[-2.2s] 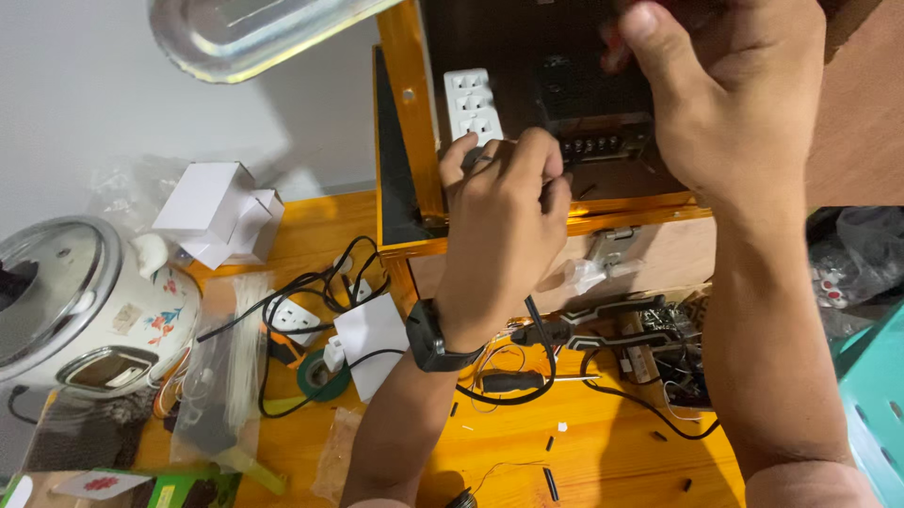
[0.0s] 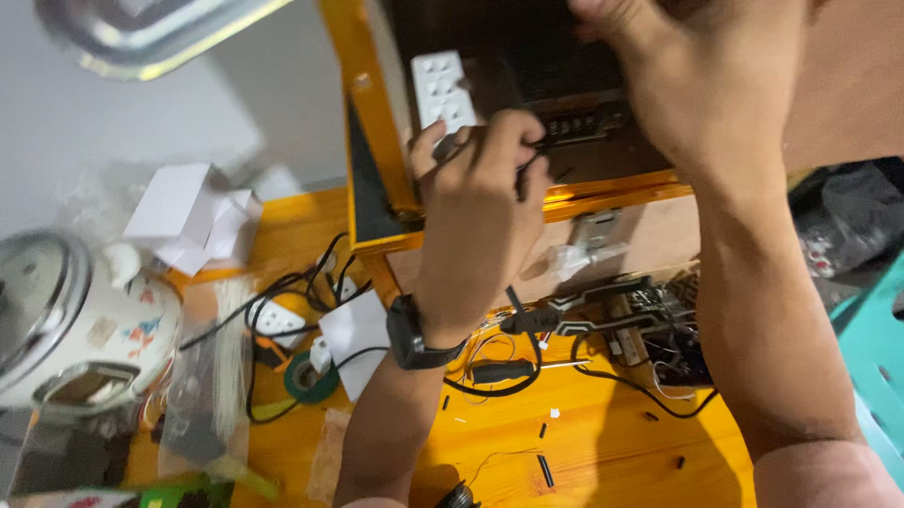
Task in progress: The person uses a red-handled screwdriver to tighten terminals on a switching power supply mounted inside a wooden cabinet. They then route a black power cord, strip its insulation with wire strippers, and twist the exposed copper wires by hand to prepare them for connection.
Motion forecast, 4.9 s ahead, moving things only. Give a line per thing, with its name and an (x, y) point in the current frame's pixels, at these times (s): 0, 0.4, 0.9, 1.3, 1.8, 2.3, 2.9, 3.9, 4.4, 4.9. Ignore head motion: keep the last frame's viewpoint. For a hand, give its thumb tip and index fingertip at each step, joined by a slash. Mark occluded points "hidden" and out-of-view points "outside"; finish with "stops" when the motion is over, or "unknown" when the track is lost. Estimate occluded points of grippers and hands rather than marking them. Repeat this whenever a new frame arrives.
red-handled screwdriver: (586, 28) (523, 48) (641, 45) (688, 78) (747, 120) (806, 162) (742, 111) (650, 3) (609, 36) (592, 30)
short black two-core wire: (540, 144) (530, 151) (550, 147) (568, 143) (592, 139) (572, 136) (549, 133) (539, 138) (543, 138) (547, 136)
left hand: (540, 156)/(534, 132) (537, 166)/(530, 138) (549, 162)/(550, 143) (542, 163)/(572, 127) (575, 157)/(577, 151) (561, 157)/(564, 151) (554, 151)/(553, 112) (545, 152)/(543, 131) (542, 152)/(543, 133) (551, 158)/(550, 127)
right hand: outside/(600, 4) (536, 48)/(526, 38) (621, 76)/(634, 62) (641, 155)/(652, 126) (635, 145)/(635, 124) (823, 188)/(879, 158) (748, 119)/(828, 107) (647, 26)/outside (637, 13)/outside outside

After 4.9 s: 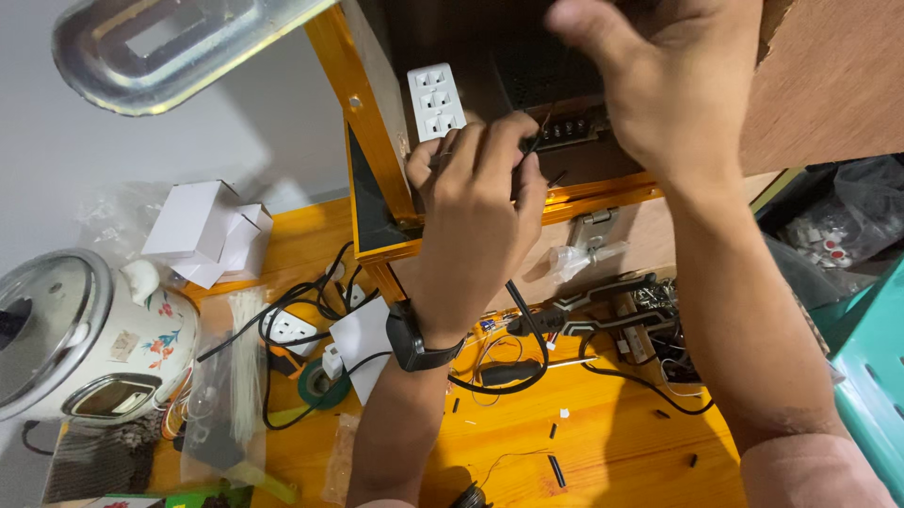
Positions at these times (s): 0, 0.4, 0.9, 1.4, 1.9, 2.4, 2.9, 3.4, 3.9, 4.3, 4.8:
red-handled screwdriver: (565, 42) (578, 36) (577, 34) (602, 9) (612, 18) (629, 23) (632, 67) (817, 147) hidden hidden hidden
short black two-core wire: (531, 144) hidden hidden hidden (533, 161) (541, 155) (540, 163) (537, 160) (533, 164) (535, 160) (550, 149)
left hand: (537, 164)/(534, 135) (539, 168)/(545, 137) (539, 166)/(540, 158) (544, 174)/(549, 162) (545, 161)/(540, 120) (551, 158)/(549, 138) (553, 156)/(546, 162) (549, 153)/(538, 165) (556, 150)/(536, 164) (560, 144)/(540, 161) (563, 126)/(542, 151)
right hand: (563, 6)/(576, 2) outside/(594, 4) (581, 15)/(600, 15) (593, 36)/(616, 5) (608, 52)/(642, 16) (618, 48)/(658, 19) (627, 82)/(696, 50) (745, 145)/(786, 100) (653, 231)/(614, 155) (650, 233)/(614, 152) (634, 230)/(608, 153)

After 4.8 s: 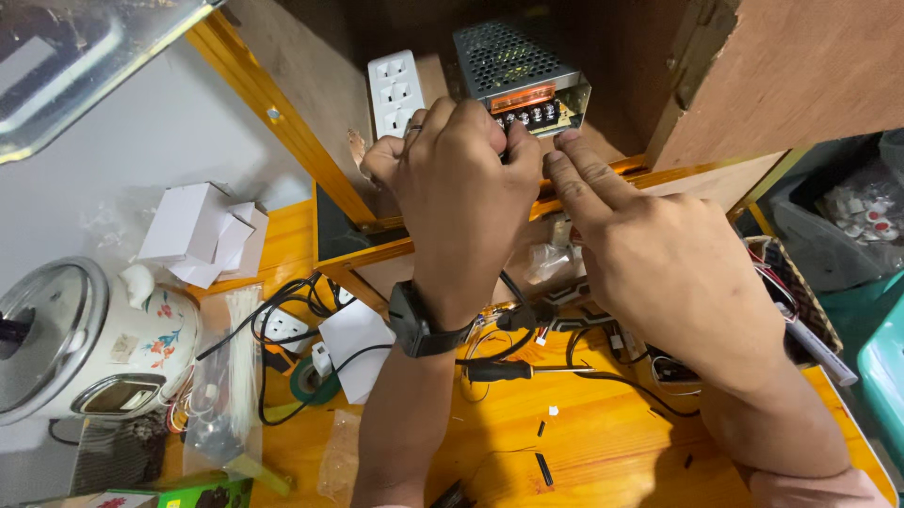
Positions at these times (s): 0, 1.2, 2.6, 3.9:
red-handled screwdriver: hidden (548, 16) (518, 38) (511, 37)
short black two-core wire: (504, 152) (491, 155) (488, 155) (485, 158)
left hand: (517, 127)/(496, 155) (518, 150)/(484, 104) (514, 154)/(484, 136) (517, 152)/(479, 144)
right hand: (599, 234)/(567, 153) (551, 47)/(566, 3) (529, 1)/(519, 7) (524, 15)/(518, 20)

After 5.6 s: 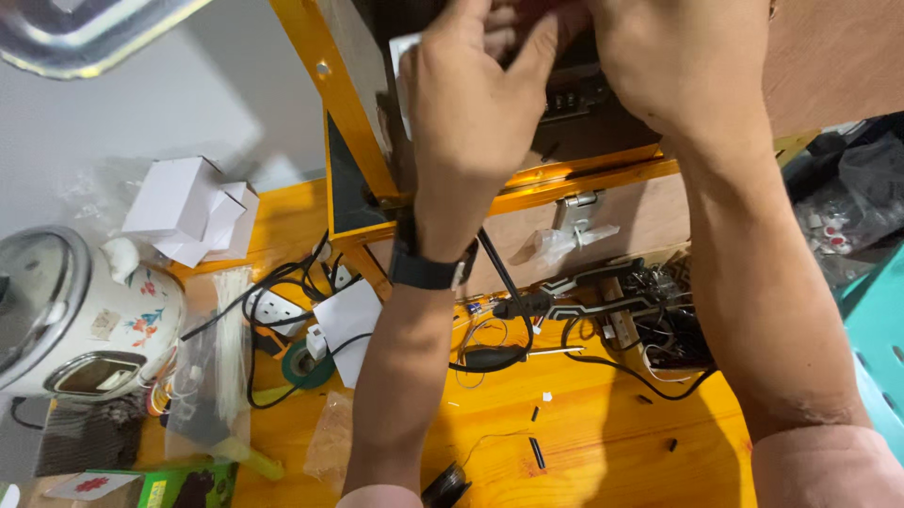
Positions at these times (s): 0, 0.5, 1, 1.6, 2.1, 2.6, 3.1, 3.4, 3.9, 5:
red-handled screwdriver: hidden hidden hidden (710, 99) (734, 98) (689, 110) (709, 72) (666, 4) outside (818, 87)
wooden cabinet with orange trim: (558, 68) (558, 68) (558, 68) (558, 68) (558, 68) (558, 68) (558, 68) (558, 68) (558, 68) (540, 47)
left hand: (557, 9)/outside (552, 8)/(538, 7) (529, 24)/outside (542, 175)/(545, 134) (549, 176)/(538, 173) (508, 176)/(517, 149) (463, 119)/(465, 101) (433, 107)/(386, 41) (387, 109)/(340, 78) (363, 101)/(279, 40)

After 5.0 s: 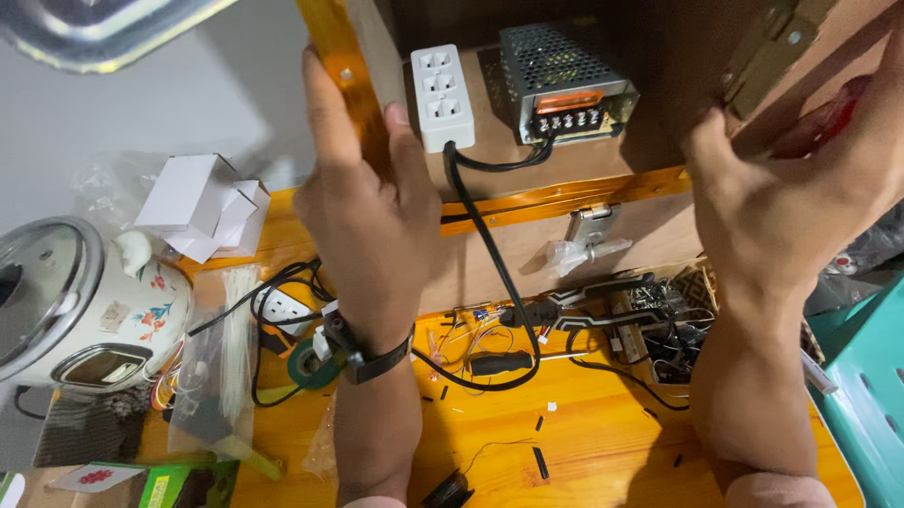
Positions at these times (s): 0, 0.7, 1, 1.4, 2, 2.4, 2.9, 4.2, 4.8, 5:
red-handled screwdriver: (819, 124) (848, 85) (660, 24) (629, 6) (616, 4) (607, 8) (608, 12) (606, 15) (612, 15) (583, 21)
left hand: (388, 122)/(315, 65) (429, 159)/(397, 106) (506, 163)/(531, 97) (501, 178)/(543, 93) (508, 178)/(539, 93) (509, 178)/(538, 91) (509, 180)/(536, 89) (518, 183)/(545, 83) (452, 198)/(453, 75) (449, 191)/(441, 70)
right hand: (735, 145)/(893, 51) (714, 146)/(812, 53) (652, 74)/(661, 30) (614, 35)/(618, 7) (610, 35)/(616, 11) (587, 41)/(620, 8) (604, 20)/(613, 9) (590, 42)/(608, 12) (609, 21)/(604, 10) (613, 25)/(592, 14)

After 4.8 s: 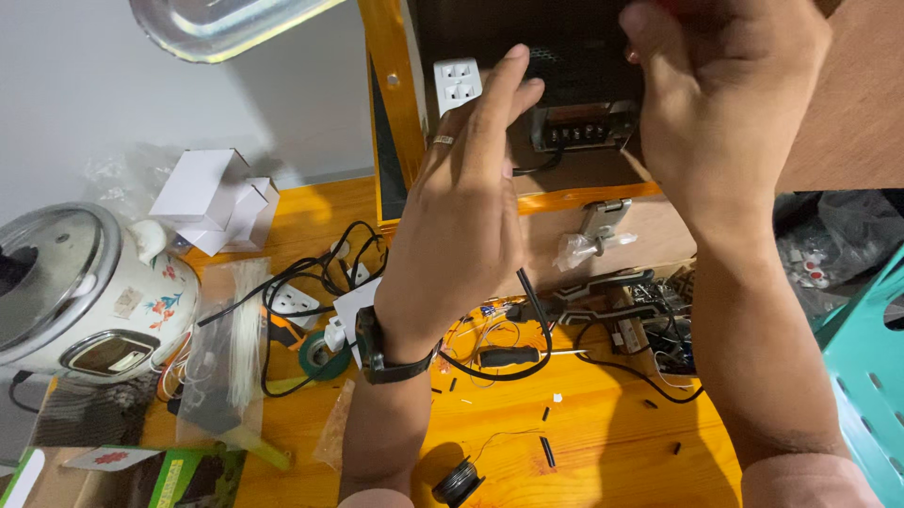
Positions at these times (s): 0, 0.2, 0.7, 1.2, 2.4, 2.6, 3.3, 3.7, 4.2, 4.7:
red-handled screwdriver: (653, 20) (625, 24) (644, 14) (735, 78) (718, 161) (729, 167) (636, 269) (559, 311) hidden hidden
long black power cord: (544, 322) (544, 322) (544, 322) (544, 322) (544, 322) (544, 322) (544, 322) (544, 322) (517, 286) (493, 310)
short black two-core wire: (537, 169) (537, 169) (537, 169) (537, 169) (565, 149) (555, 148) (524, 173) stops
left hand: (488, 187)/(506, 66) (486, 179)/(499, 60) (485, 189)/(510, 67) (478, 183)/(514, 91) (520, 166)/(537, 152) (510, 167)/(533, 140) (460, 175)/(437, 167) (474, 206)/(462, 191) (494, 241)/(495, 221) (485, 213)/(493, 191)
right hand: (647, 25)/(647, 14) (651, 30)/(635, 18) (636, 48)/(649, 19) (714, 111)/(774, 80) (715, 171)/(767, 152) (707, 176)/(755, 144) (641, 277)/(642, 259) (557, 326)/(580, 311) (540, 335)/(531, 315) (532, 338)/(535, 322)

